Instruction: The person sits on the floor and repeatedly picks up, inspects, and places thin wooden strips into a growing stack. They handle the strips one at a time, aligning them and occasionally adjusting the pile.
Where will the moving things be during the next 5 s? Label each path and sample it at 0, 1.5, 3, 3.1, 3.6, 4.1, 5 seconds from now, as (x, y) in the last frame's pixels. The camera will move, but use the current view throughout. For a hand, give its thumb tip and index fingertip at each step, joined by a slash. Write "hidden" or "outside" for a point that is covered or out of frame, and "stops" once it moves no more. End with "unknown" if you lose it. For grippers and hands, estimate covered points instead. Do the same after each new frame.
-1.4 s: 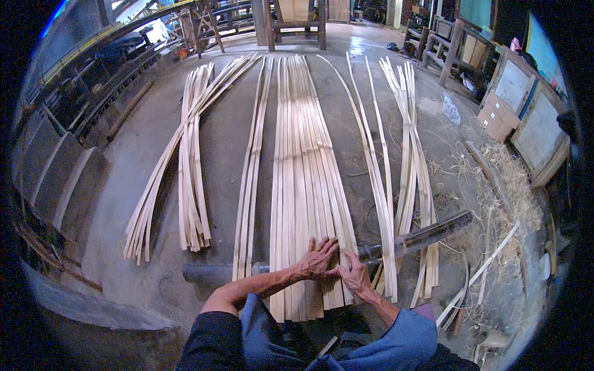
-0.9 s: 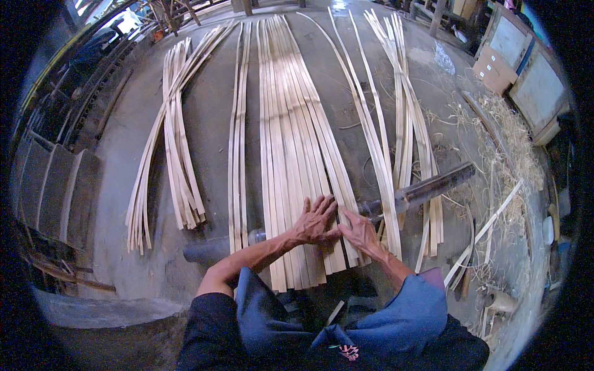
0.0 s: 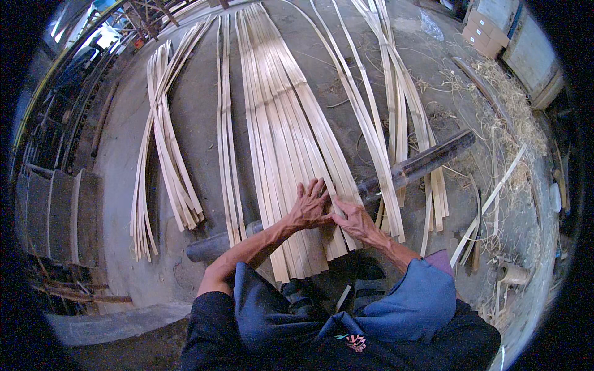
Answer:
thin pale bamboo strip: (302, 111) (302, 113) (311, 112) (310, 113) (316, 113) (314, 113) (304, 113)
left hand: (334, 219)/(327, 187) (340, 217)/(334, 187) (349, 226)/(348, 202) (351, 225)/(349, 201) (349, 222)/(347, 192) (348, 218)/(346, 187) (346, 216)/(345, 186)
right hand: (333, 215)/(335, 195) (341, 213)/(346, 192) (351, 205)/(353, 187) (352, 203)/(354, 185) (355, 208)/(358, 195) (352, 212)/(353, 191) (344, 211)/(346, 194)

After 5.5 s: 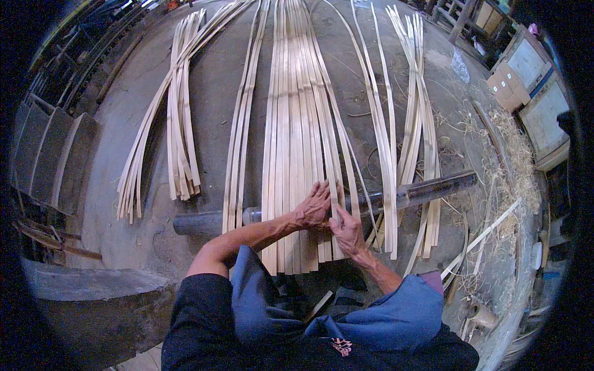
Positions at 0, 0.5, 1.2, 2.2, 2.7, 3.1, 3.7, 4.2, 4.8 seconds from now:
right hand: (330, 221)/(337, 206) (329, 217)/(334, 202) (334, 206)/(341, 189) (330, 212)/(336, 199) (340, 207)/(347, 194) (339, 202)/(348, 185) (338, 203)/(347, 189) (336, 210)/(344, 195) (335, 215)/(340, 200)

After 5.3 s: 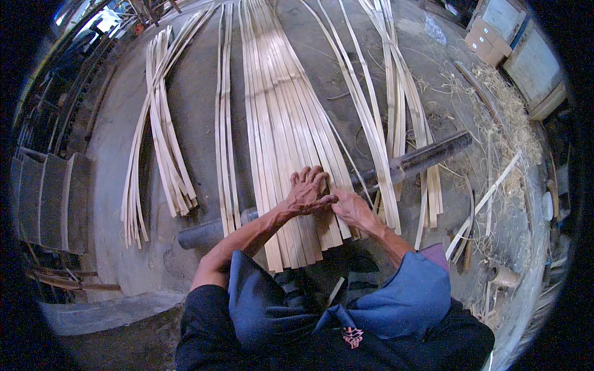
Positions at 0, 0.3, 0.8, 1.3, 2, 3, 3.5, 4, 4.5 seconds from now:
thin pale bamboo strip: (302, 106) (303, 108) (303, 108) (303, 108) (295, 105) (284, 99) (284, 74) (252, 105) (226, 122)
left hand: (332, 200)/(324, 175) (336, 201)/(324, 177) (338, 205)/(328, 170) (339, 205)/(328, 169) (337, 201)/(327, 171) (310, 196)/(296, 168) (309, 194)/(297, 167) (260, 176)/(248, 165) (218, 196)/(224, 195)
right hand: (334, 205)/(332, 194) (344, 188)/(348, 176) (355, 196)/(368, 175) (360, 194)/(377, 170) (336, 191)/(339, 175) (315, 192)/(321, 174) (292, 120)/(296, 105) (257, 160)/(262, 148) (238, 219)/(236, 205)

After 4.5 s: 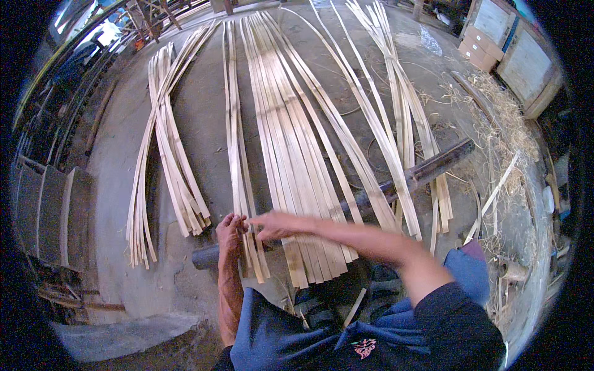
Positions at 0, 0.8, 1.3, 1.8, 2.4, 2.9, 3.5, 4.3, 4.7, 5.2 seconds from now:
long curved bamboo strip: (363, 107) (371, 103) (349, 114) (346, 111) (364, 99) (412, 93) (354, 121) (310, 119) (239, 166) (245, 184)
left hand: (235, 214)/(240, 213) (301, 206)/(295, 183) (364, 219)/(369, 192) (366, 216)/(365, 187) (401, 159)/(398, 158) (430, 232)/(438, 216) (352, 96)/(351, 96) (406, 231)/(406, 204) (117, 120)/(137, 81) (144, 114)/(167, 119)
right hand: (257, 237)/(253, 223) (390, 170)/(391, 163) (387, 198)/(386, 177) (374, 186)/(374, 171) (440, 248)/(442, 234) (422, 108)/(412, 112) (476, 234)/(477, 234) (330, 136)/(324, 148) (314, 196)/(313, 213) (298, 235)/(302, 231)

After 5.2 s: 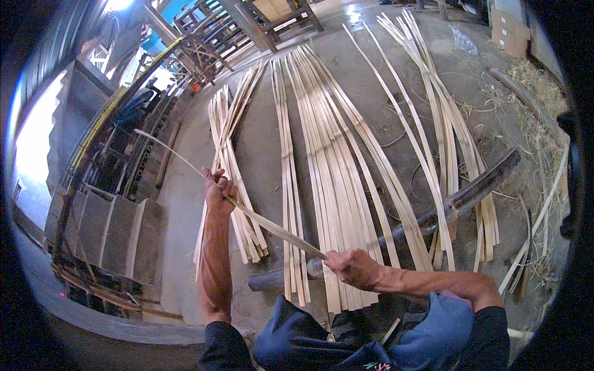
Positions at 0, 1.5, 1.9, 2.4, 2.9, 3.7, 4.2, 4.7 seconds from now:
long curved bamboo strip: (274, 228) (261, 232) (256, 232) (302, 222) (310, 208) (271, 189) (282, 167) (421, 109)
left hand: (201, 170)/(221, 172) (184, 152)/(196, 151) (197, 145)/(203, 142) (207, 184)/(229, 179) (314, 204)/(315, 194) (243, 135)/(247, 123) (229, 100)/(235, 91) (418, 209)/(426, 200)
right hand: (327, 267)/(332, 264) (332, 272)/(331, 283) (329, 276)/(331, 285) (344, 249)/(342, 260) (339, 254)/(340, 266) (413, 341)/(406, 331) (405, 289)/(400, 290) (409, 97)/(406, 103)

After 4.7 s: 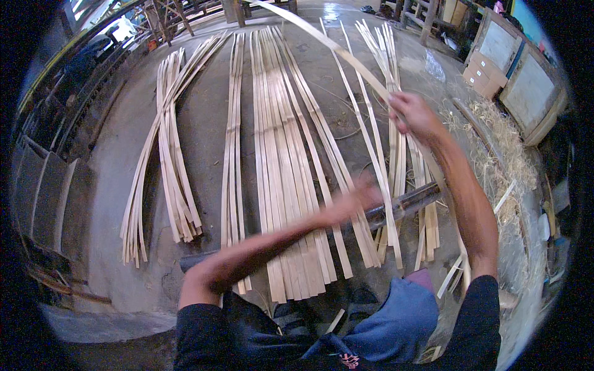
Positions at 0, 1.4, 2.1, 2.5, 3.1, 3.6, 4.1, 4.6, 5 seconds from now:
long curved bamboo strip: (397, 111) (348, 140) (335, 138) (336, 135) (345, 139) (337, 136) (335, 134) (340, 131) (349, 120)
left hand: (379, 202)/(382, 196) (335, 230)/(334, 208) (335, 248)/(333, 223) (343, 253)/(342, 225) unknown
right hand: (390, 98)/(383, 102) (392, 257)/(397, 238) (358, 192)/(359, 179) (352, 182)/(358, 167) (366, 188)/(361, 184) (361, 184)/(355, 180) (357, 196)/(357, 179) (366, 197)/(369, 178) (363, 176)/(365, 158)

